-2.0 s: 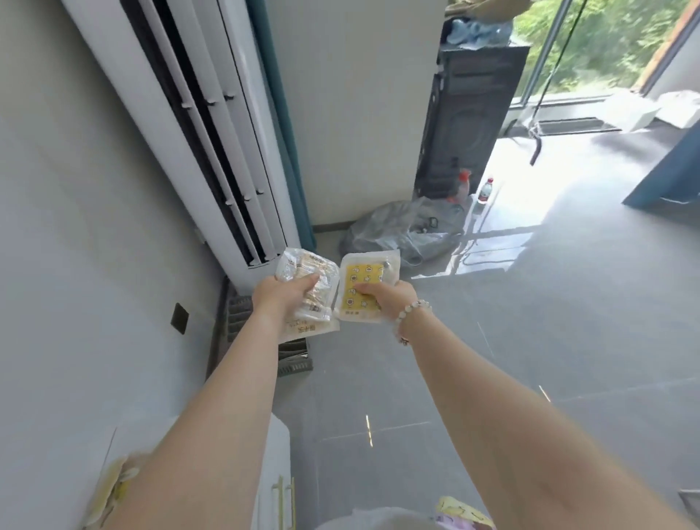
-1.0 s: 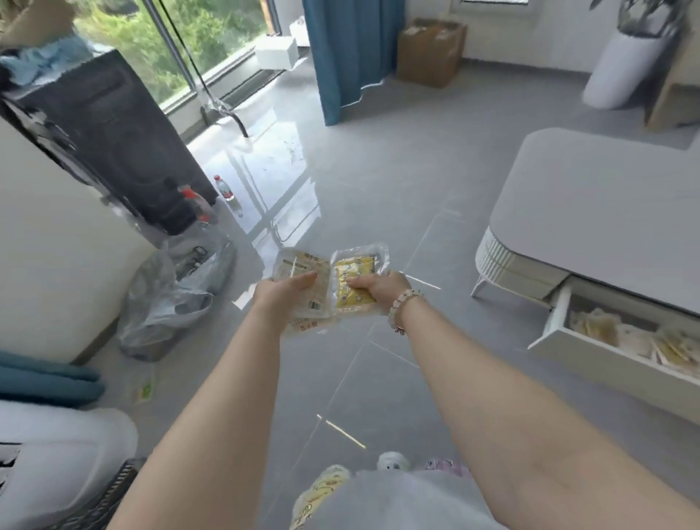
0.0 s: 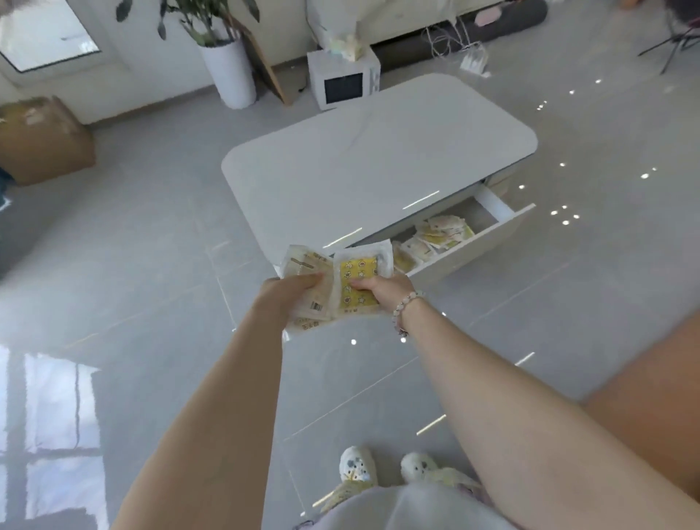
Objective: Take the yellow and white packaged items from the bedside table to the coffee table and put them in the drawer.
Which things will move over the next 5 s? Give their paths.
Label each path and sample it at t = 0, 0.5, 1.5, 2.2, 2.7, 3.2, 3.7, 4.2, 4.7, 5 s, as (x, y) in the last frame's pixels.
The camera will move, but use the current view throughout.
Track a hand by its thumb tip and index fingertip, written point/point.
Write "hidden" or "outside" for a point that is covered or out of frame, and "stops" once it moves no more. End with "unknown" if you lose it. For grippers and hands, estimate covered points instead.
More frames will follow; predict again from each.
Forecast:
bunch of white printed packets: (310, 286) (402, 238) (480, 176) (461, 172) (444, 218) (420, 239) (420, 245) stops
stack of yellow and white packets: (362, 281) (453, 246) (522, 177) (494, 170) (466, 215) (441, 229) stops
left hand: (326, 276)/(310, 280) (424, 234)/(406, 238) (497, 171)/(484, 176) (474, 164)/(462, 172) (452, 213)/(447, 219) (426, 231)/(413, 241) (426, 239)/(402, 246) (438, 215)/(429, 219) (419, 105)/(410, 115) (375, 100)/(367, 119)
right hand: (347, 281)/(356, 284) (440, 244)/(445, 249) (514, 173)/(513, 182) (484, 169)/(490, 174) (462, 212)/(469, 223) (435, 229)/(444, 234) (436, 233)/(452, 230) (451, 203)/(451, 199) (443, 95)/(438, 103) (395, 76)/(391, 88)

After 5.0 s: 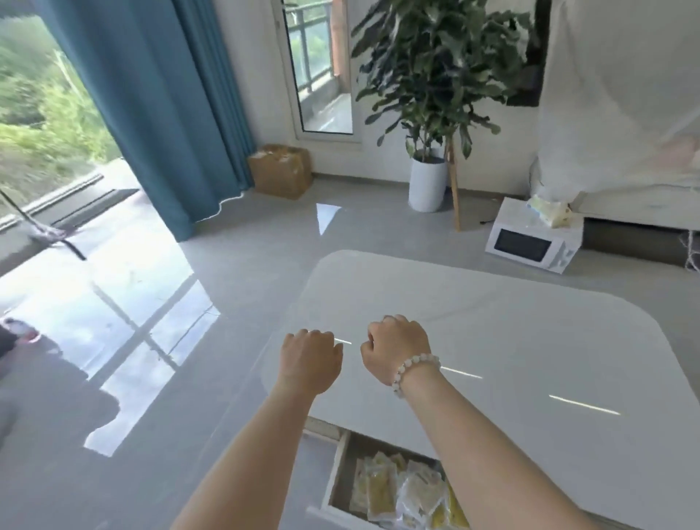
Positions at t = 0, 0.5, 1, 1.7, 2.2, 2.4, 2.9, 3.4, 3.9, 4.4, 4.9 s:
left hand: (337, 335)/(325, 345) outside outside unknown
right hand: (367, 331)/(372, 335) (29, 376)/(58, 368) outside unknown

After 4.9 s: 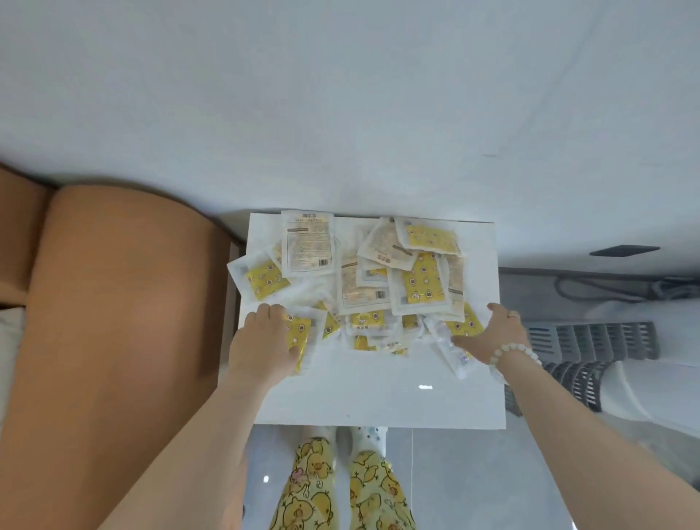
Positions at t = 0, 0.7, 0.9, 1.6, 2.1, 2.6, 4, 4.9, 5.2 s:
crinkled bunch of yellow and white packets: (300, 337) (312, 338) (315, 339) (314, 375) (323, 396) (371, 370) outside hidden hidden
fanned bunch of yellow and white packets: (462, 326) (434, 347) (435, 351) (455, 397) (454, 423) (520, 414) outside hidden hidden
left hand: (298, 335)/(282, 307) (316, 348)/(289, 301) (316, 348)/(292, 312) (319, 379)/(299, 367) (326, 398)/(306, 382) (383, 380)/(366, 349) outside unknown
right hand: (449, 335)/(490, 305) (414, 339)/(441, 343) (428, 331)/(442, 335) (452, 386)/(453, 389) (447, 410)/(443, 409) (518, 398)/(507, 391) outside unknown

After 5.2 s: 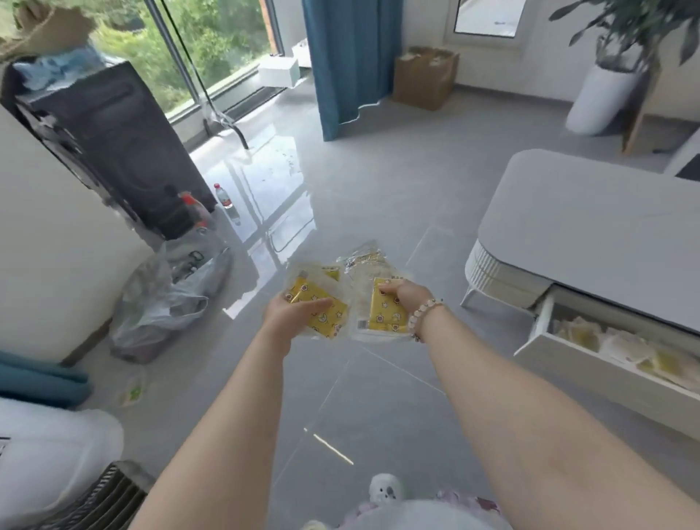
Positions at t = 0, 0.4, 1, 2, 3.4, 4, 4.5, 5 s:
crinkled bunch of yellow and white packets: (316, 302) (373, 279) (447, 244) (624, 286) outside (636, 331) (578, 332) (572, 332)
fanned bunch of yellow and white packets: (381, 301) (430, 297) (494, 281) (662, 345) outside (672, 359) (602, 345) (602, 334)
left hand: (335, 301)/(317, 292) (388, 284)/(380, 273) (458, 251)/(454, 242) (642, 300)/(635, 288) outside (656, 341)/(641, 336) (590, 338)/(580, 331) (587, 335)/(554, 324)
right hand: (375, 291)/(380, 290) (425, 285)/(425, 287) (496, 264)/(492, 273) (664, 328)/(653, 338) outside (680, 342)/(678, 364) (611, 334)/(608, 344) (605, 336)/(616, 335)

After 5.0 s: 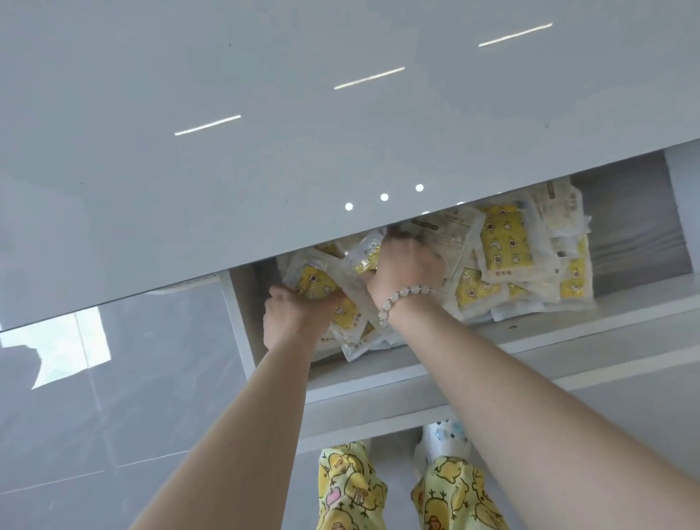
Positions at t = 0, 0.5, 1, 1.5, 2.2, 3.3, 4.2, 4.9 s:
crinkled bunch of yellow and white packets: (322, 290) (308, 322) (308, 322) (308, 322) hidden hidden hidden hidden
fanned bunch of yellow and white packets: (367, 262) (380, 306) (380, 306) (380, 306) hidden hidden hidden hidden
left hand: (344, 287)/(287, 293) (262, 357)/(273, 358) unknown
right hand: (373, 265)/(392, 240) (423, 290)/(431, 241) unknown

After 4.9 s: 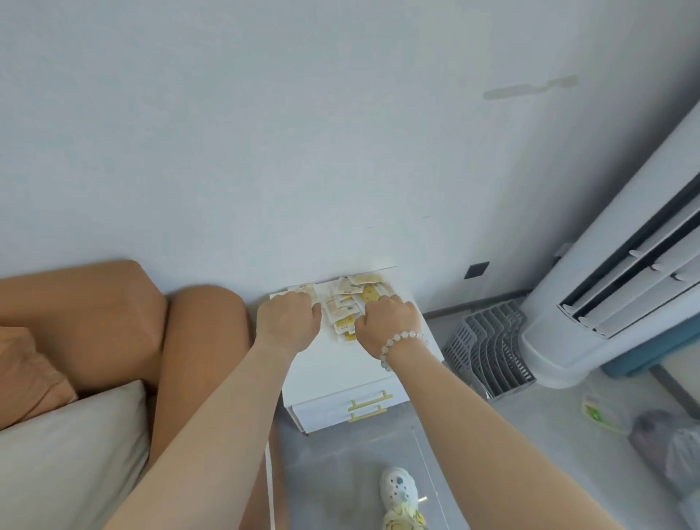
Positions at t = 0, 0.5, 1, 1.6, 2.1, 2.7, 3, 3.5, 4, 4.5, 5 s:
white barcode packet bunched with yellow packets: (303, 291) (303, 291) (303, 291) (305, 302) (308, 303) (314, 303) (315, 303) (316, 301) (315, 305) stops
yellow patterned packet with white border: (365, 279) (365, 279) (365, 279) (365, 281) (363, 282) (365, 297) (375, 301) (374, 301) (372, 300) (369, 299) (372, 304)
left hand: (314, 297)/(299, 307) (307, 263)/(296, 276) (295, 275)/(286, 284) (302, 298)/(269, 316) (313, 298)/(283, 306) (320, 301)/(299, 302) (319, 301)/(300, 304) (318, 301)/(303, 303) (317, 306)/(305, 307) stops
right hand: (364, 307)/(372, 320) (360, 265)/(367, 280) (375, 266)/(383, 273) (361, 273)/(386, 278) (359, 280)/(376, 289) (360, 297)/(381, 301) (366, 299)/(399, 294) (368, 298)/(397, 290) (371, 297)/(392, 290) (354, 303)/(388, 292) (379, 294)/(384, 295)

